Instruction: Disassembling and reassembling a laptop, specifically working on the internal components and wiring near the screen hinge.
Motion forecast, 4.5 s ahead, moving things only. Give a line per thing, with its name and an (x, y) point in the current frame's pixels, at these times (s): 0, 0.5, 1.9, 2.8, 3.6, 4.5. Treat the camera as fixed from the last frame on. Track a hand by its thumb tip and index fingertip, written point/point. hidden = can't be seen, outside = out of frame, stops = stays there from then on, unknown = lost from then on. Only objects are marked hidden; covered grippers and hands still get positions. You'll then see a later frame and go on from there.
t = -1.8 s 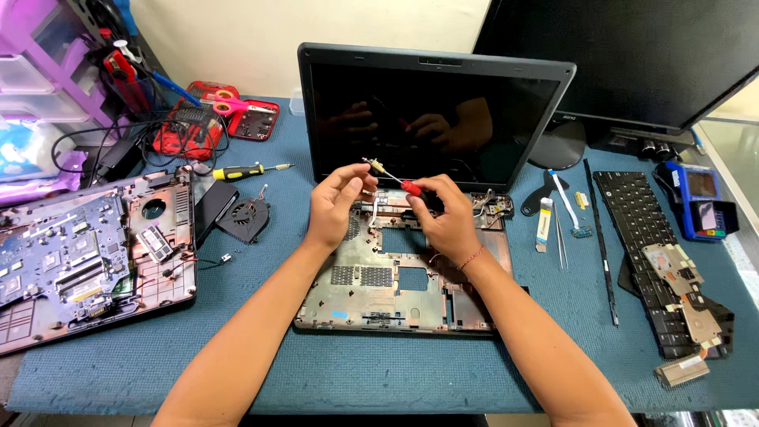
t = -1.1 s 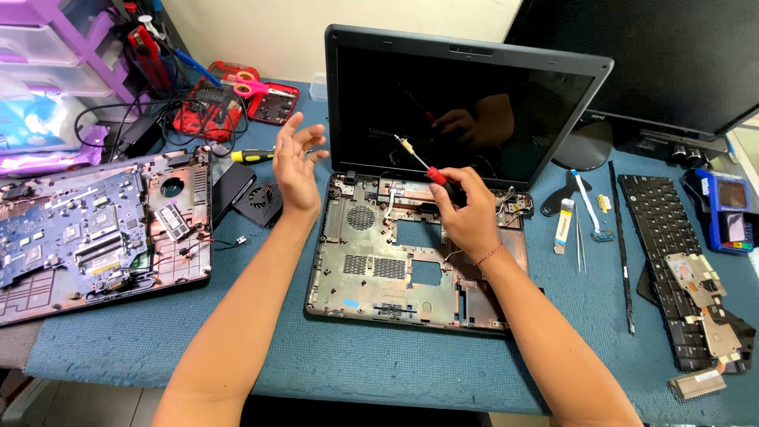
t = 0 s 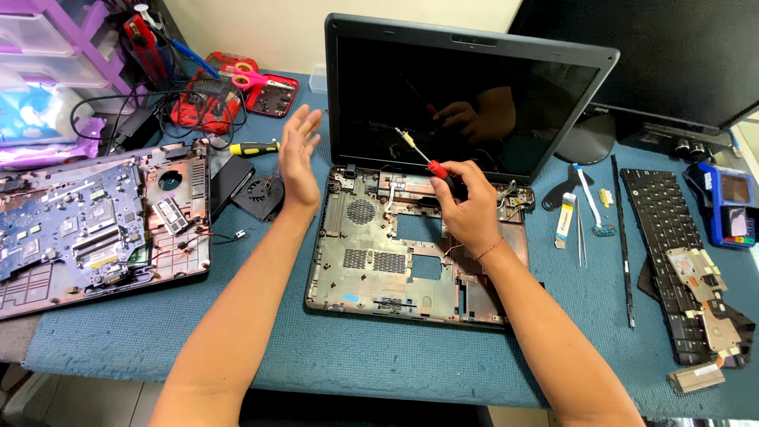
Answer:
red and black screwdriver: (438, 170) (491, 145) (607, 150) (575, 162) (553, 165) (570, 151)
left hand: (289, 131)/(310, 108) (462, 198)/(461, 170) (481, 229)/(485, 204) (476, 237)/(484, 203) (476, 236)/(485, 202) (566, 153)/(591, 129)
right hand: (434, 176)/(438, 166) (486, 169)/(493, 153) (632, 134)/(615, 127) (576, 156)/(574, 149) (551, 161)/(555, 154) (547, 162)/(560, 166)

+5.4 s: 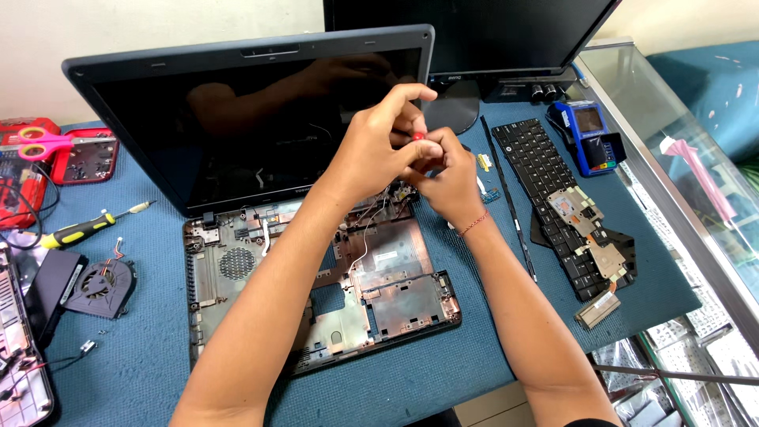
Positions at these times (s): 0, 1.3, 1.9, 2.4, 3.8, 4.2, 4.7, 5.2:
red and black screwdriver: (417, 145) (414, 158) (411, 158) (409, 168) (404, 157) (348, 154) (342, 176) (347, 177)
left hand: (441, 153)/(432, 96) (432, 142)/(448, 106) (428, 139)/(441, 120) (434, 145)/(434, 124) (317, 222)/(321, 211) (299, 215)/(291, 195) (272, 196)/(276, 191) (267, 190)/(275, 183)
right hand: (406, 164)/(422, 154) (403, 169)/(406, 145) (404, 171)/(406, 161) (386, 184)/(408, 162) (386, 175)/(393, 168) (333, 160)/(337, 150) (333, 172)/(336, 168) (348, 172)/(352, 170)

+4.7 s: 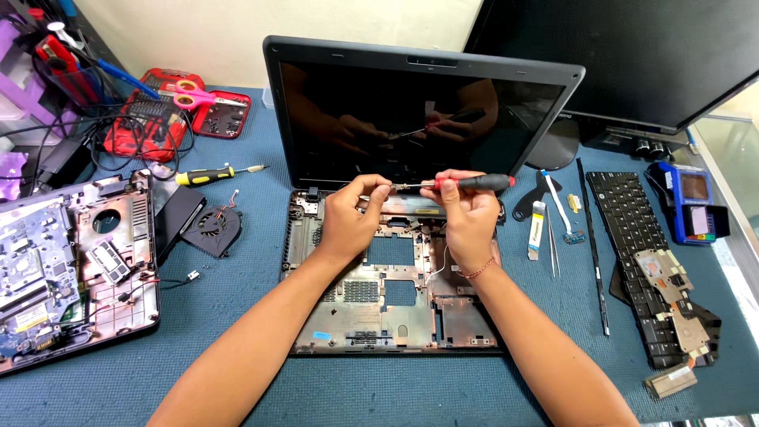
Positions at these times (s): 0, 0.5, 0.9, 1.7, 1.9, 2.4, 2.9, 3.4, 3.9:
red and black screwdriver: (453, 184) (461, 187) (458, 190) (446, 203) (446, 202) (480, 184) (442, 204) (313, 161) (316, 161)
left hand: (387, 187)/(391, 184) (379, 181)/(384, 176) (387, 185)/(392, 177) (382, 183)/(390, 176) (385, 185)/(394, 179) (417, 213)/(422, 200) (393, 277)/(378, 232) (387, 273)/(372, 229) (382, 270)/(372, 230)
right hand: (447, 178)/(448, 175) (464, 182)/(466, 181) (467, 184)/(468, 181) (441, 201)/(453, 199) (441, 202)/(454, 198) (491, 182)/(488, 176) (428, 214)/(450, 196) (300, 177)/(309, 157) (303, 166)/(310, 157)

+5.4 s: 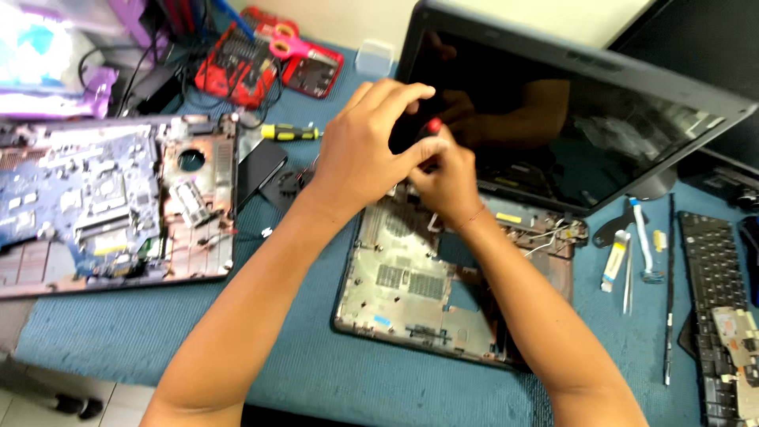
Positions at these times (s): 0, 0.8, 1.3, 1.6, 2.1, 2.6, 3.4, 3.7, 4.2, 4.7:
red and black screwdriver: (427, 135) (415, 135) (413, 137) (410, 130) (411, 130) (414, 134) (412, 143) (413, 138) (408, 143) (502, 121)
left hand: (443, 137)/(430, 94) (435, 126)/(442, 78) (436, 139)/(437, 75) (410, 117)/(437, 107) (423, 105)/(449, 93) (430, 104)/(449, 98) (437, 125)/(436, 95) (421, 112)/(445, 108) (431, 124)/(437, 95) (431, 142)/(448, 117)
right hand: (401, 154)/(423, 140) (397, 155)/(413, 152) (393, 155)/(413, 151) (402, 143)/(398, 143) (399, 148)/(401, 140) (406, 151)/(404, 143) (391, 158)/(424, 136) (395, 157)/(409, 144) (402, 162)/(406, 156) (479, 118)/(488, 113)

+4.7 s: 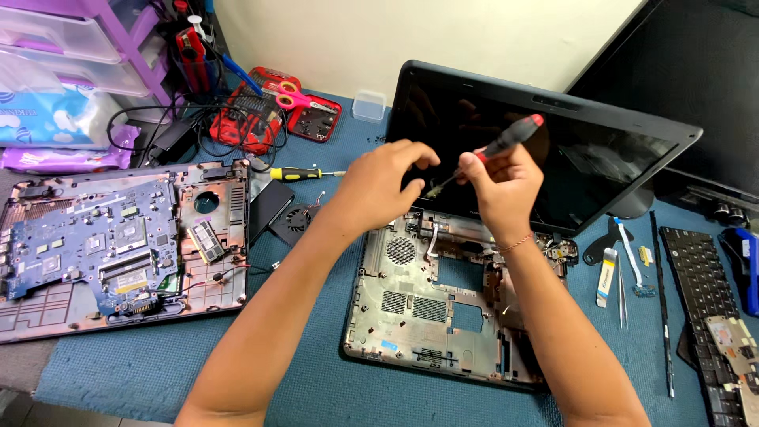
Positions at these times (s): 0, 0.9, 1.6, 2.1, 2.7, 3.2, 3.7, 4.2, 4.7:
red and black screwdriver: (484, 155) (540, 235) (554, 229) (544, 235) (538, 238) (553, 239) (544, 239) (537, 237) (537, 236)
left hand: (424, 176)/(437, 154) (486, 232)/(487, 226) (467, 211)/(468, 214) (484, 227)/(486, 217) (484, 229)/(487, 228) (473, 225)/(466, 202) (477, 231)/(465, 199) (473, 227)/(462, 203) (471, 224)/(468, 214)
right hand: (464, 154)/(472, 149) (539, 237)/(541, 228) (556, 232)/(552, 223) (543, 237)/(543, 228) (535, 240)/(535, 230) (555, 238)/(559, 236) (550, 237)/(548, 232) (539, 238)/(538, 229) (541, 238)/(539, 226)

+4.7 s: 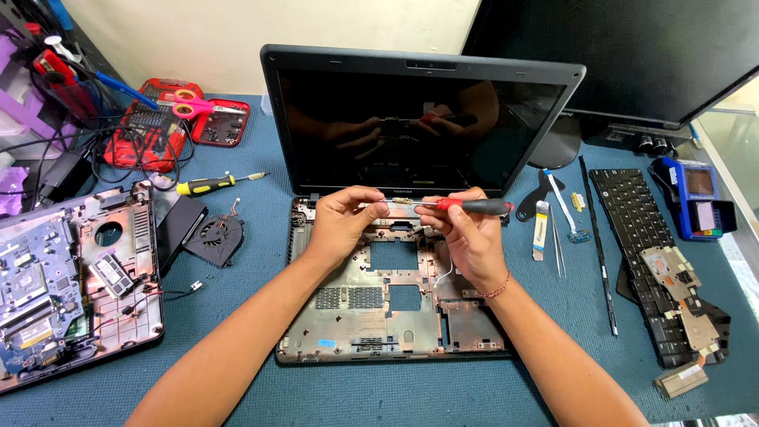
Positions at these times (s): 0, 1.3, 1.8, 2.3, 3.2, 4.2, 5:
red and black screwdriver: (451, 205) (567, 175) (546, 184) (540, 187) (542, 186) (550, 185) (532, 189)
left hand: (387, 205)/(383, 195) (467, 239)/(470, 220) (469, 242)/(470, 223) stops
right hand: (453, 206)/(451, 194) (567, 175)/(563, 164) (538, 189)/(538, 179) (529, 190)/(530, 179) (535, 190)/(537, 179) (545, 187)/(545, 176) (526, 192)/(525, 182)

